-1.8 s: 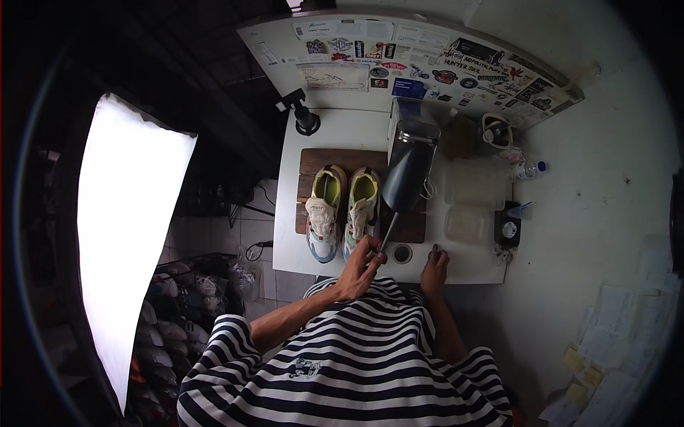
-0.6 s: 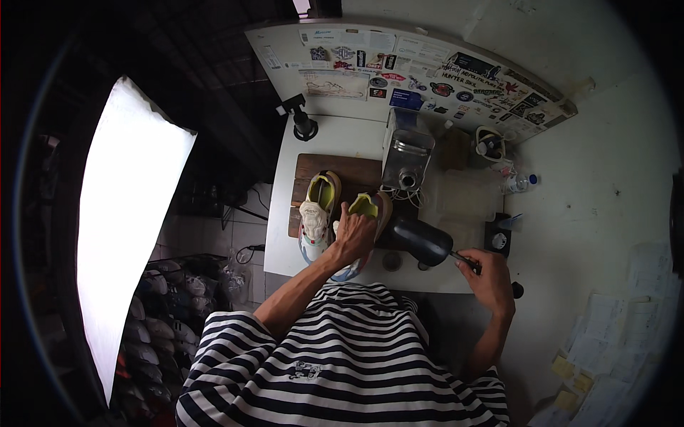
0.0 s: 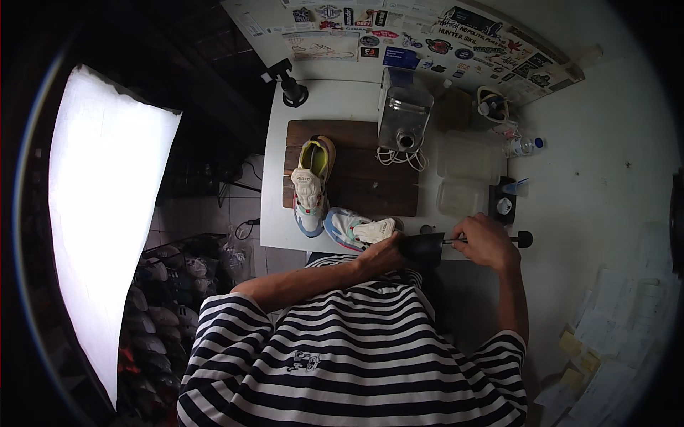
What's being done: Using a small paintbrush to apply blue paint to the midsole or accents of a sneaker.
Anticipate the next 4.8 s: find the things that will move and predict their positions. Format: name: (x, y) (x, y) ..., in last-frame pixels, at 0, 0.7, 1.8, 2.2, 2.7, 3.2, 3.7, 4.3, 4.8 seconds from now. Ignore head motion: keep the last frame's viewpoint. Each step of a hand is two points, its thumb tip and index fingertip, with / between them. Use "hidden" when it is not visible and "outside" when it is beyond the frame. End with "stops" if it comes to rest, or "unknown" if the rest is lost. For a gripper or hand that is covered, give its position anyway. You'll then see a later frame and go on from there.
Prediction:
black shoe stretcher with metal rod: (425, 249) (400, 251) hidden hidden hidden hidden hidden hidden hidden
white multicolor sneaker: (363, 231) (367, 239) (371, 241) (372, 240) (392, 250) (469, 266) (466, 247) stops
small blue paintbrush: hidden hidden hidden hidden hidden hidden hidden (518, 184) (534, 191)
left hand: (397, 261)/(404, 255) (365, 259)/(382, 239) (368, 257)/(379, 232) (368, 247)/(375, 232) (383, 264)/(396, 239) (418, 241)/(434, 235) (403, 239)/(411, 233) (370, 202)/(377, 182) (397, 213)/(407, 199)
right hand: (458, 245)/(459, 238) (404, 262)/(408, 259) (384, 256)/(386, 249) (374, 248)/(387, 253) (404, 256)/(414, 249) (489, 262)/(498, 265) (486, 250)/(489, 250) (514, 183)/(516, 176) (545, 193)/(545, 193)

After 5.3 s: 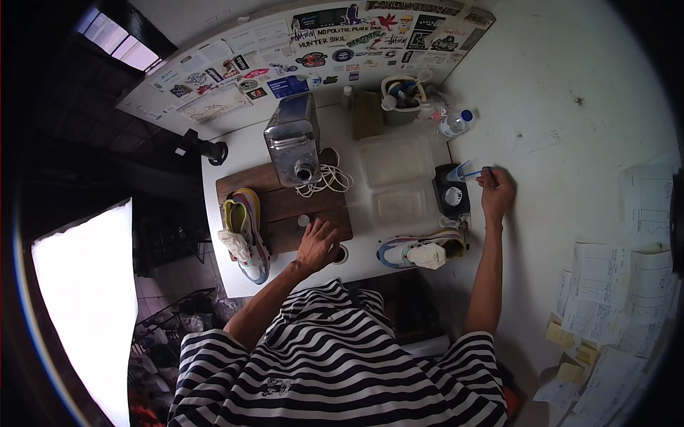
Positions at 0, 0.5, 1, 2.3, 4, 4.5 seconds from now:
small blue paintbrush: (473, 174) (464, 172) (478, 166) (471, 170) (481, 183) (501, 186)
stained white rag: (454, 223) (454, 223) (454, 223) (454, 223) (458, 227) (469, 225)
left hand: (335, 243)/(340, 232) (326, 246)/(329, 233) (331, 247)/(334, 234) (328, 250)/(332, 235) (456, 244)/(454, 231) (459, 237)/(462, 225)
right hand: (485, 169)/(485, 171) (466, 163)/(467, 160) (491, 162)/(491, 158) (487, 166)/(485, 159) (498, 195)/(499, 188) (514, 201)/(514, 192)

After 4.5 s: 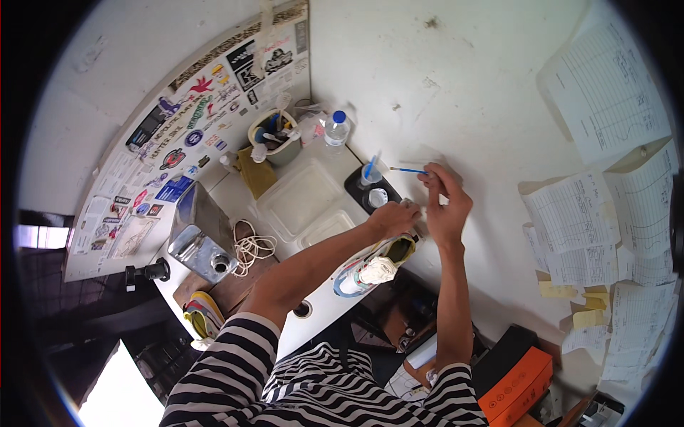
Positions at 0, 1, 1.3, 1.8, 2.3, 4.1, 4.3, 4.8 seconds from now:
small blue paintbrush: (411, 171) (238, 326) (227, 346) (242, 359) (256, 347) (270, 309) (269, 305) (288, 308)
stained white rag: (415, 213) (222, 349) (226, 374) (252, 382) (272, 377) (249, 335) (247, 330) (271, 334)
left hand: (408, 233)/(406, 219) (223, 351)/(222, 328) (213, 369)/(230, 357) (250, 376)/(256, 372) (271, 372)/(277, 362) (308, 364)/(302, 354) (310, 361)/(303, 352) (294, 349)/(287, 343)
right hand: (434, 178)/(429, 168) (250, 305)/(238, 294) (224, 327)/(215, 319) (238, 358)/(228, 339) (257, 362)/(259, 363) (265, 336)/(249, 329) (260, 331)/(247, 323) (277, 334)/(267, 325)

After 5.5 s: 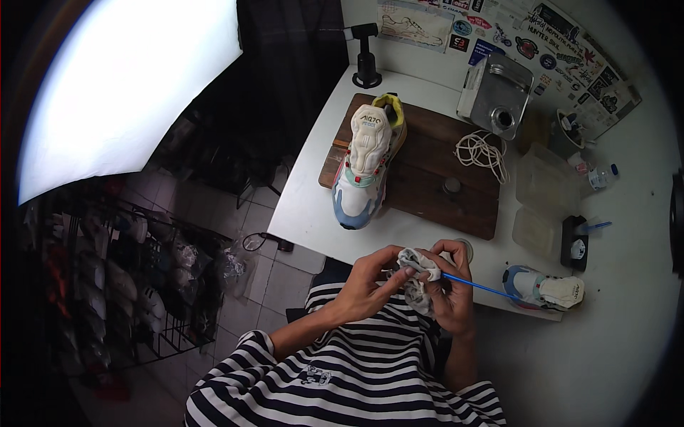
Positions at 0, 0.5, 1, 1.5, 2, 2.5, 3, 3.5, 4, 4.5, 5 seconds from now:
white multicolor sneaker: (367, 160) (367, 160) (367, 160) (367, 160) (367, 160) (367, 160) (376, 164) (412, 163) (414, 165) stops
small blue paintbrush: (470, 284) (474, 274) (484, 219) (450, 217) (492, 255) (463, 227) (398, 157) (432, 150) (414, 246) (433, 236) (442, 236)
stained white rag: (418, 276) (414, 286) (293, 174) (375, 216) (422, 251) (312, 142) (356, 122) (377, 134) (355, 134) stops
left hand: (410, 274)/(413, 257) (399, 273)/(409, 266) (285, 169)/(283, 157) (363, 195)/(371, 190) (414, 234)/(422, 228) (309, 129)/(308, 122) (359, 123)/(353, 115) (373, 137)/(374, 117) (385, 151)/(404, 124) (399, 177)/(406, 152) (405, 196)/(408, 178)
right hand: (420, 277)/(420, 251) (450, 264)/(434, 256) (473, 215)/(470, 208) (426, 217)/(429, 209) (459, 253)/(458, 245) (439, 214)/(445, 198) (366, 163)/(398, 123) (418, 160)/(437, 126) (404, 235)/(409, 230) (421, 226)/(427, 219) (425, 227)/(436, 215)

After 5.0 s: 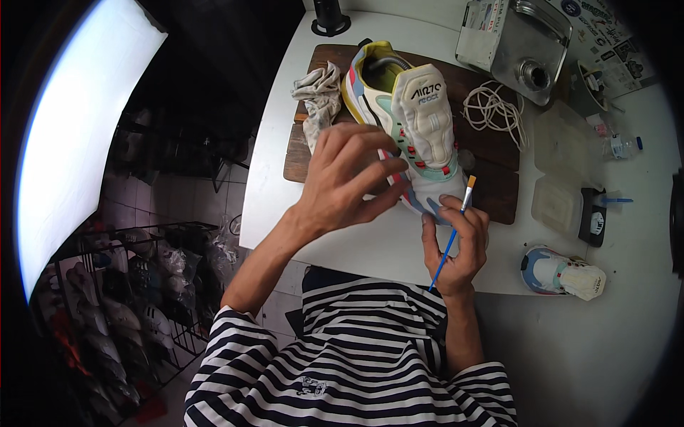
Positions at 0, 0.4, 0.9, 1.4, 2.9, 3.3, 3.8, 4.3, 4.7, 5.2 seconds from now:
white multicolor sneaker: (411, 130) (411, 133) (415, 136) (415, 129) (423, 139) stops
small blue paintbrush: (453, 235) (464, 242) (455, 253) (446, 257) (432, 260) (429, 267) (431, 255) (429, 252) (475, 250) (465, 238)
left hand: (400, 184)/(402, 164) (425, 220)/(429, 199) (407, 232)/(412, 231) (417, 232)/(424, 219) (400, 241)/(404, 232) (411, 228)/(411, 237) (411, 235)/(409, 235) (412, 233)/(396, 223) (419, 238)/(411, 191) (417, 262)/(433, 227)
right hand: (430, 220)/(445, 209) (438, 229)/(462, 216) (433, 237)/(448, 231) (434, 240)/(434, 239) (415, 244)/(413, 244) (417, 250)/(414, 251) (421, 249)/(416, 236) (419, 241)/(417, 228) (455, 241)/(472, 222) (444, 230)/(466, 210)

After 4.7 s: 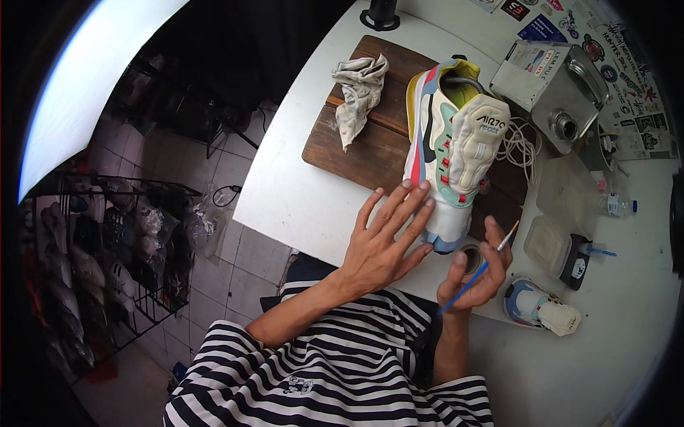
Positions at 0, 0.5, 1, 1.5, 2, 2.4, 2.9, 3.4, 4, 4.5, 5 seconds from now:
small blue paintbrush: (479, 270) (468, 257) (464, 257) (463, 258) (432, 263) (436, 259) (462, 285) (474, 247) (471, 248) (465, 254) (463, 258)
left hand: (422, 248)/(428, 201) (416, 271)/(440, 241) (406, 252)/(433, 227) (408, 266)/(439, 251) (411, 267)/(425, 251) (418, 268)/(430, 253) (423, 260)/(435, 252) (422, 256)/(442, 226) (412, 241)/(429, 204) (416, 247)/(431, 237) (411, 249)/(413, 253)
right hand: (460, 258)/(482, 243) (450, 245)/(474, 230) (447, 244)/(468, 230) (442, 245)/(468, 232) (431, 249)/(428, 247) (428, 245)/(430, 241) (449, 263)/(452, 261) (445, 235)/(480, 216) (448, 241)/(477, 218) (439, 245)/(471, 226) (435, 246)/(469, 226)

